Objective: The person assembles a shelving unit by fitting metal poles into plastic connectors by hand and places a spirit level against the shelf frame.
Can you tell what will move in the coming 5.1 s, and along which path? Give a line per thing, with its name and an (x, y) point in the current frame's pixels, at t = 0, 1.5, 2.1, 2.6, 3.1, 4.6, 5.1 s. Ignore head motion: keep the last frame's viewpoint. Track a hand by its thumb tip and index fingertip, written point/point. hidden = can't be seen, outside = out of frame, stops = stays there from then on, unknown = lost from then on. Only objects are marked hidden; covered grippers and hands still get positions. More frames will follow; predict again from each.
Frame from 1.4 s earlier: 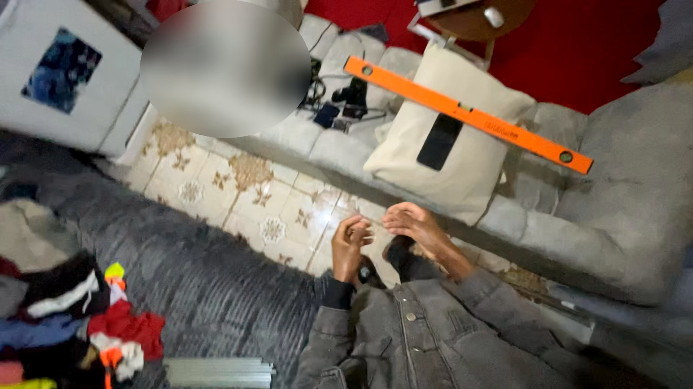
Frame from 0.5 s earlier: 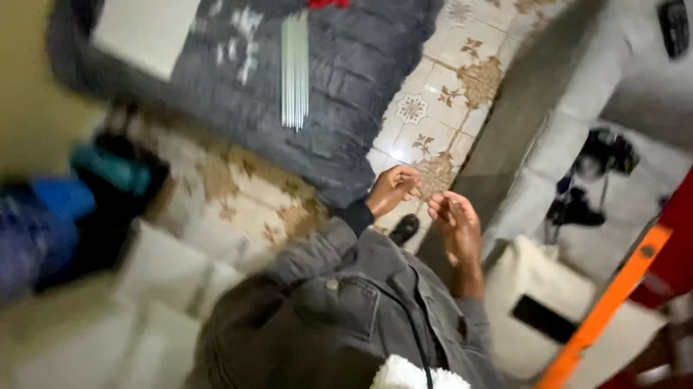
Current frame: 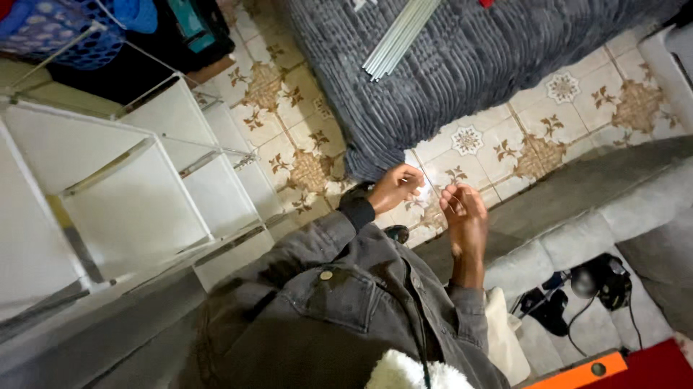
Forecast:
silver metal pole: hidden hidden hidden outside outside (452, 44) (472, 90)
left hand: (417, 181)/(419, 179) outside outside outside outside (454, 32)/(475, 26) (434, 79)/(438, 81)
right hand: (469, 191)/(460, 187) outside outside outside outside (468, 30)/(468, 35) (474, 73)/(453, 90)

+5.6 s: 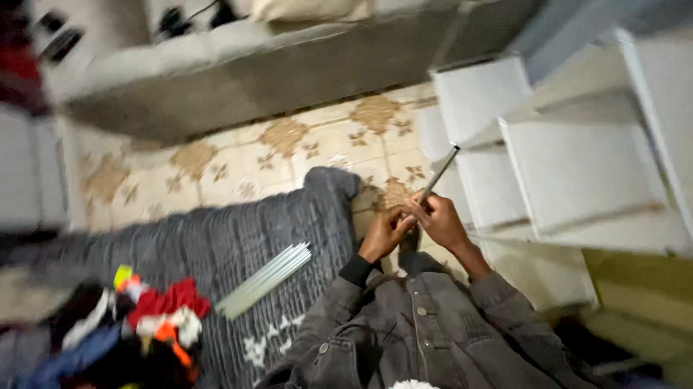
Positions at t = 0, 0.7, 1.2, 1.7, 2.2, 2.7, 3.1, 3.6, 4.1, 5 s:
silver metal pole: (433, 184) (585, 346) (657, 384) outside outside outside outside outside outside outside
left hand: (411, 220)/(411, 214) (546, 360)/(540, 350) outside outside outside outside outside outside outside outside
right hand: (408, 203)/(411, 206) (584, 373)/(574, 364) outside outside outside outside outside outside outside outside

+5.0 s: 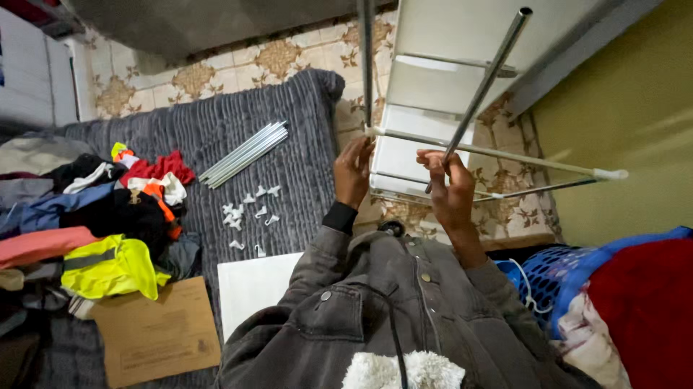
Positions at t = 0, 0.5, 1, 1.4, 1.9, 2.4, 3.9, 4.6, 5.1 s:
silver metal pole: (480, 95) (543, 86) (659, 101) (651, 86) outside outside outside outside outside
left hand: (368, 149)/(366, 139) (406, 180)/(387, 174) (481, 209)/(487, 187) (478, 209)/(483, 200) (514, 196)/(515, 183) (608, 152)/(615, 122) (608, 160)/(629, 140) (599, 165)/(619, 155) (598, 155)/(608, 136)
right hand: (433, 159)/(425, 158) (454, 165)/(446, 167) (505, 176)/(494, 172) (494, 168)/(486, 164) (572, 164)/(569, 155) (610, 155)/(644, 151) (598, 162)/(587, 161) (597, 168)/(592, 161) (588, 155)/(577, 155)

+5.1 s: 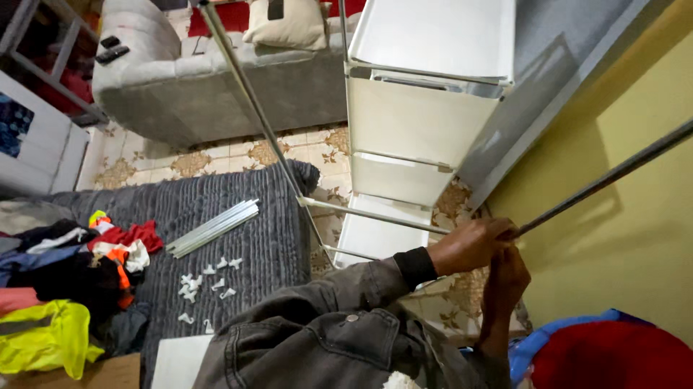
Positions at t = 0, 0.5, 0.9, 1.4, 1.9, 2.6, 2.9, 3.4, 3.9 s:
silver metal pole: (606, 179) (594, 187) (594, 187) (594, 187) (594, 187) (594, 187) hidden hidden hidden
left hand: (504, 246)/(510, 233) (486, 243)/(492, 214) (478, 249)/(486, 228) (459, 274)/(465, 262) (423, 271)/(427, 277) (310, 226)/(311, 246) (262, 219)/(262, 237) (262, 228)/(261, 217) (284, 193)/(285, 184)
right hand: (499, 247)/(495, 248) (529, 229)/(516, 231) (542, 233)/(541, 228) (494, 269)/(501, 268) (434, 268)/(431, 271) (323, 245)/(322, 246) (291, 223)/(291, 227) (289, 218)/(289, 221) (297, 188)/(299, 188)

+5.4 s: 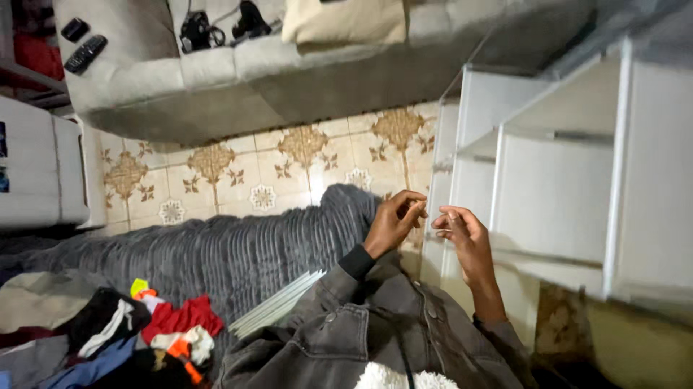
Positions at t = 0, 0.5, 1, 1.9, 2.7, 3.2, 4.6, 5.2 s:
orange spirit level: hidden outside outside outside (478, 41) (523, 36) (563, 112) (525, 191)
left hand: (419, 205)/(423, 198) (383, 94)/(388, 93) (361, 56)/(365, 58) (396, 121)/(399, 132) (447, 35)/(447, 45) (500, 28)/(493, 37) (615, 49)/(602, 53) (549, 122)/(540, 123)
right hand: (451, 213)/(440, 210) (412, 99)/(402, 103) (416, 43)/(410, 44) (549, 115)/(541, 111) (562, 39)/(553, 38) (634, 34)/(623, 38) (603, 155)/(608, 146) (551, 207)/(556, 203)

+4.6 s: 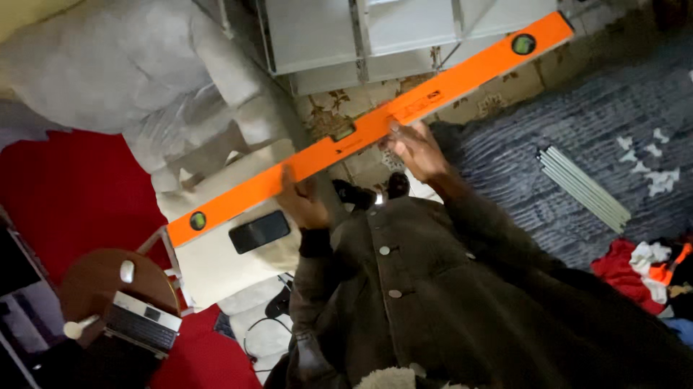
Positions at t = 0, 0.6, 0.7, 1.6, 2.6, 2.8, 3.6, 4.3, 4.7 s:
orange spirit level: (357, 134) (451, 117) (461, 109) (540, 124) outside outside outside outside outside
left hand: (295, 171)/(302, 176) (374, 155)/(377, 159) (385, 151)/(386, 149) (518, 128)/(541, 93) outside outside outside outside outside
right hand: (397, 124)/(382, 112) (475, 113)/(465, 107) (475, 105)/(463, 99) (566, 104)/(549, 101) outside outside outside outside outside

